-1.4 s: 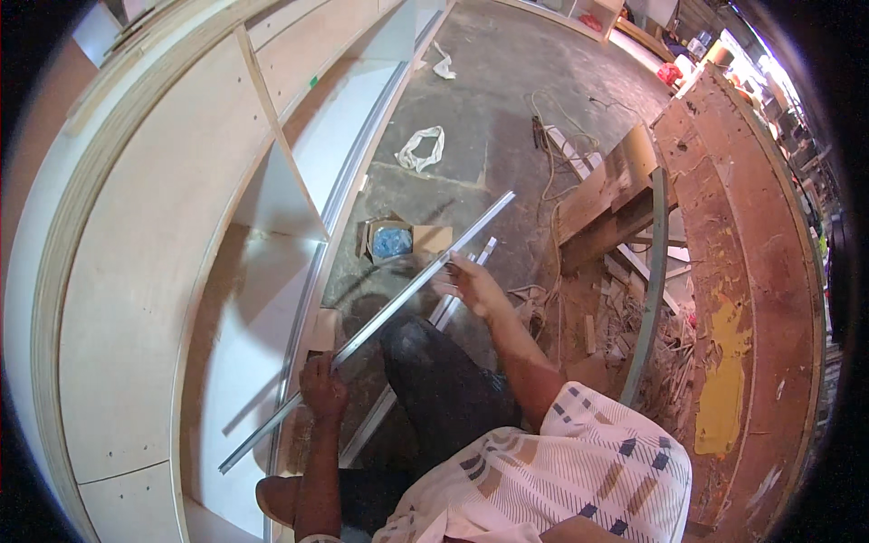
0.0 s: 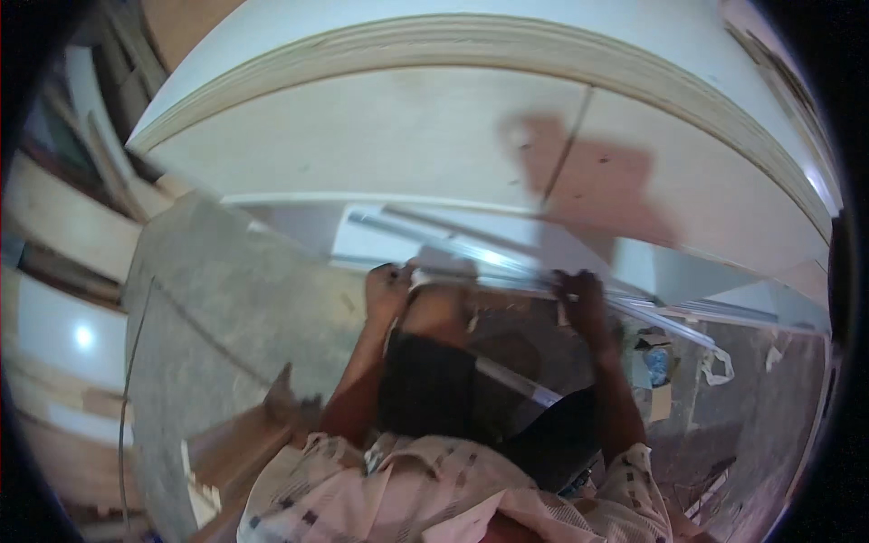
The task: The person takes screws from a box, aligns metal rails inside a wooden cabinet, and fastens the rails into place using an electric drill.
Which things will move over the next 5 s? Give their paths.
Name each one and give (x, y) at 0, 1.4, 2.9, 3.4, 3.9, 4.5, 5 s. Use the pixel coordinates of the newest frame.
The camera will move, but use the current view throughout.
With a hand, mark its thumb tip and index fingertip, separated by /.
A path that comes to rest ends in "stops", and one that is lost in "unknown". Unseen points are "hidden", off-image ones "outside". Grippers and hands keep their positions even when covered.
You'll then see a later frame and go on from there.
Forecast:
aluminium track rail: (523, 267) (484, 280) (569, 284) stops
teal cordless drill: hidden hidden (574, 490) (574, 490) (574, 490) (575, 495) outside
left hand: (407, 264)/(401, 281) (414, 266)/(414, 256) (631, 348)/(631, 344) (634, 347)/(634, 345) (631, 351)/(630, 349) (634, 358)/(635, 355) (647, 353)/(643, 350)
right hand: (548, 288)/(549, 273) (513, 287)/(521, 269) (514, 496)/(511, 500) (518, 486)/(514, 490) (530, 482)/(525, 487) (554, 495)/(553, 498) outside

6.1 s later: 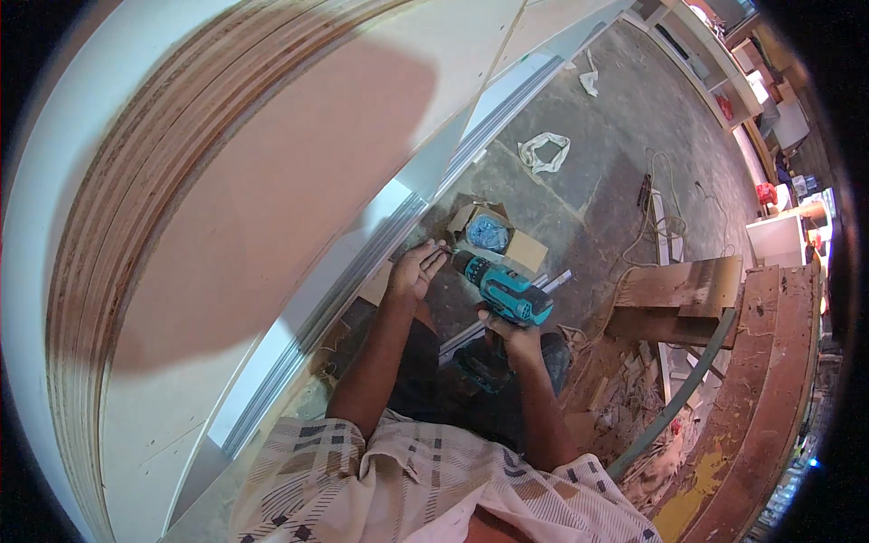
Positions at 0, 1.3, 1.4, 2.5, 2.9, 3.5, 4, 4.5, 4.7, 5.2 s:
teal cordless drill: (505, 307) (485, 239) (470, 226) (429, 185) (441, 185) (426, 184) (422, 184) (426, 186) (413, 191) (416, 188)
small dark screw: (443, 248) (426, 209) (415, 205) hidden hidden hidden hidden hidden hidden hidden
left hand: (428, 238)/(435, 237) (377, 250)/(371, 241) (374, 252)/(369, 240) (381, 259)/(377, 251) (390, 259)/(384, 244) (383, 259)/(372, 243) (380, 252)/(374, 237) (385, 253)/(378, 244) (381, 264)/(375, 250) (386, 258)/(378, 241)
right hand: (484, 311)/(490, 298) (467, 239)/(474, 226) (453, 231)/(459, 217) (427, 199)/(430, 199) (427, 196)/(423, 188) (416, 191)/(413, 186) (421, 193)/(421, 188) (424, 194)/(420, 189) (415, 198)/(416, 192) (420, 200)/(421, 195)

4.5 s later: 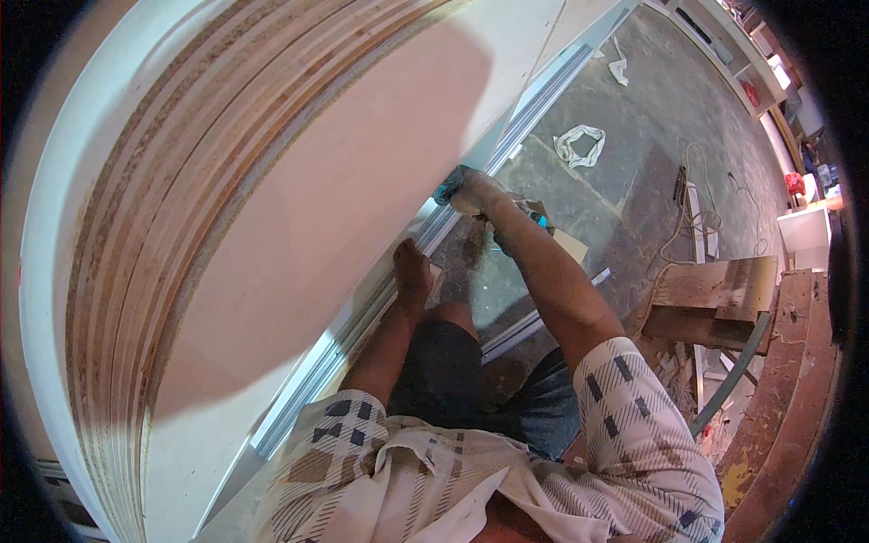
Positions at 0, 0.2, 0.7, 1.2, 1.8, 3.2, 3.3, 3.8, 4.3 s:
teal cordless drill: (455, 189) (443, 195) (446, 192) (491, 241) (590, 415) (578, 389) (546, 376) (466, 395) (421, 420)
small dark screw: hidden hidden hidden hidden hidden hidden hidden (351, 384) (314, 432)
left hand: (416, 257)/(408, 249) (413, 269)/(406, 255) (418, 263)/(408, 245) (403, 265)/(395, 250) (506, 229)/(505, 229) (450, 304)/(449, 300) (422, 315)/(426, 309) (341, 387)/(350, 379) (307, 434)/(315, 425)
right hand: (453, 197)/(449, 192) (445, 201)/(445, 195) (450, 204)/(450, 198) (486, 254)/(487, 241) (591, 425)/(582, 407) (564, 401)/(559, 381) (527, 392)/(525, 372) (459, 418)/(449, 403) (423, 441)/(410, 425)

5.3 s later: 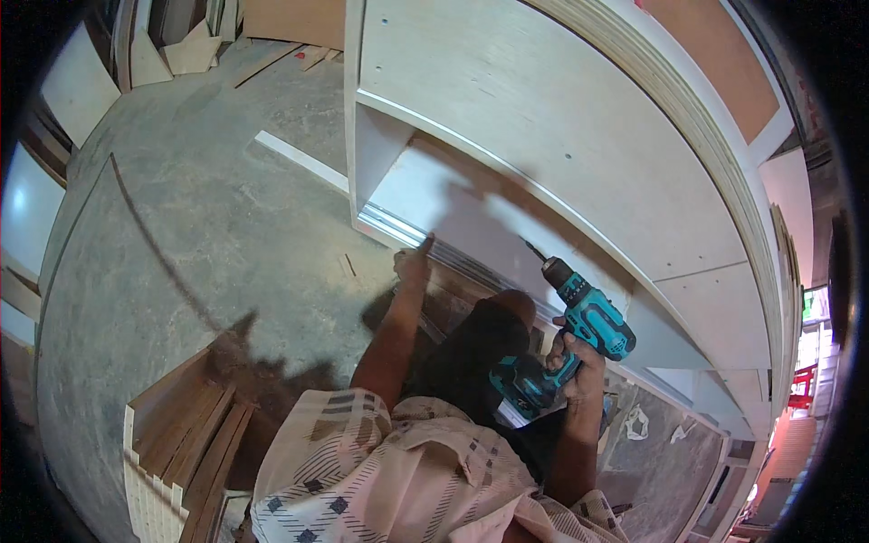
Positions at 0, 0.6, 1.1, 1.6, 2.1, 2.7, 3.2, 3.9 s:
teal cordless drill: (578, 330) (573, 315) (507, 229) (487, 215) (477, 209) (462, 198) (459, 197) (455, 200)
small dark screw: (523, 240) (512, 247) (457, 213) (443, 215) hidden hidden hidden hidden
right hand: (589, 341)/(581, 330) (561, 325)/(556, 314) (492, 237)/(493, 233) (473, 230)/(478, 228) (471, 227)/(474, 224) (466, 216)/(470, 221) stops

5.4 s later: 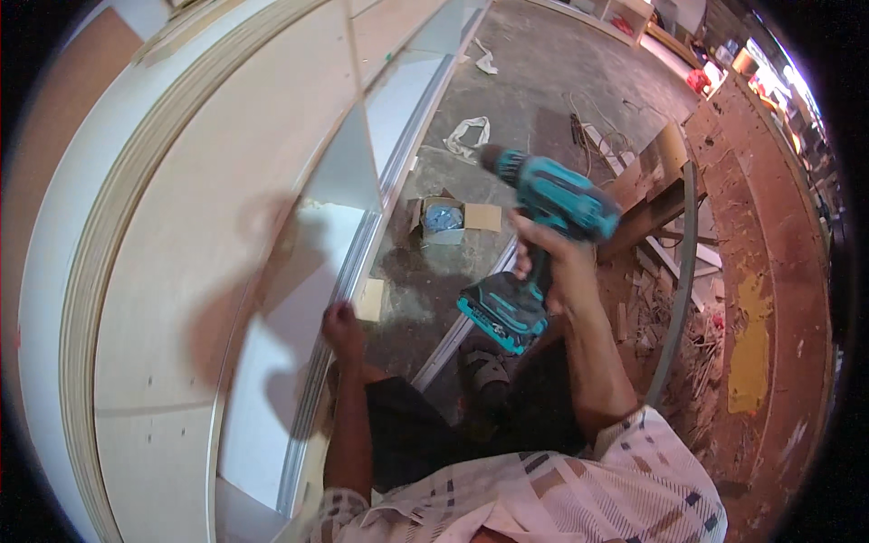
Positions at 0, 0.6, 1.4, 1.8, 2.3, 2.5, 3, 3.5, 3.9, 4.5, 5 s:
teal cordless drill: (547, 224) (623, 261) (609, 255) (599, 258) (575, 237) (567, 230) (500, 314) (442, 390) (442, 394) (349, 378) (311, 373)
small dark screw: hidden hidden hidden hidden hidden hidden hidden (325, 414) (326, 424) (284, 446) (295, 433)
left hand: (339, 305)/(337, 305) (422, 219)/(421, 219) (427, 223)/(421, 218) (422, 215)/(415, 212) (404, 383)/(395, 379) (415, 423)/(408, 412) (361, 413)/(357, 407) (313, 423)/(324, 412) (313, 431)/(323, 418) (308, 446)/(299, 446) (329, 454)/(291, 453)
right hand: (513, 221)/(507, 218) (607, 262)/(594, 261) (591, 262)/(582, 257) (577, 265)/(572, 258) (557, 246)/(546, 237) (548, 248)/(537, 241) (494, 347)/(482, 330) (437, 424)/(420, 407) (442, 429)/(436, 415) (357, 410)/(351, 397) (330, 399)/(330, 384)

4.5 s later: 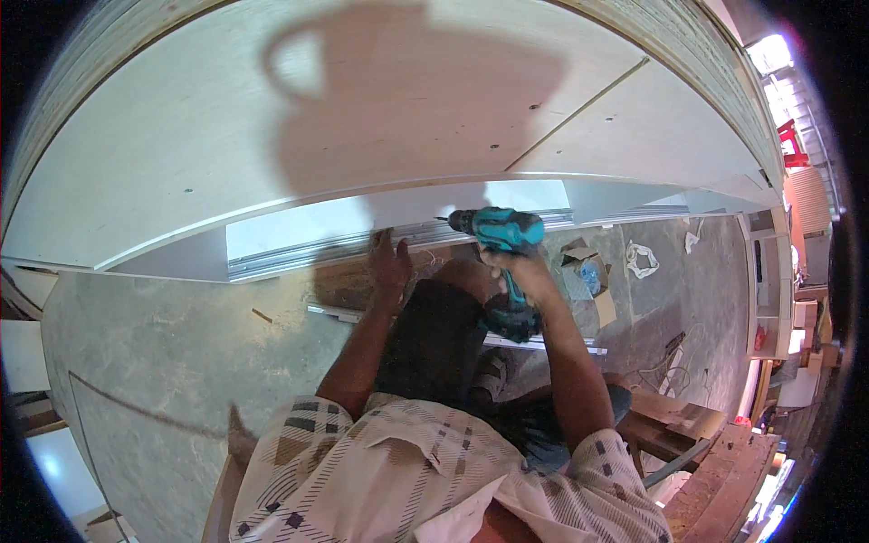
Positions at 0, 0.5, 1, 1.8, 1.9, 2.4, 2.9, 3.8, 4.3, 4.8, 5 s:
teal cordless drill: (505, 242) (478, 220) (469, 218) (445, 216) (449, 216) (448, 217) (438, 217) (498, 223) (559, 390) (521, 386) (529, 403)
aluminium track rail: (494, 339) (494, 339) (494, 339) (494, 339) (494, 339) (494, 339) (494, 339) (494, 339) (494, 339) (477, 302) (506, 316)
small dark screw: (437, 217) (426, 224) (421, 224) hidden hidden hidden hidden hidden hidden hidden hidden
left hand: (413, 237)/(403, 231) (396, 256)/(389, 227) (399, 258)/(389, 227) (394, 258)/(386, 227) (397, 258)/(389, 227) (396, 256)/(390, 228) (397, 258)/(385, 227) (391, 264)/(377, 230) (408, 296)/(400, 285) (421, 270)/(413, 263) (439, 279)/(432, 272)
right hand: (489, 253)/(490, 248) (467, 239)/(472, 236) (464, 236)/(467, 233) (456, 224)/(462, 228) (460, 223)/(466, 224) (463, 225)/(465, 215) (454, 228)/(455, 219) (493, 241)/(495, 237) (571, 382)/(568, 378) (529, 384)/(523, 383) (537, 401)/(531, 411)

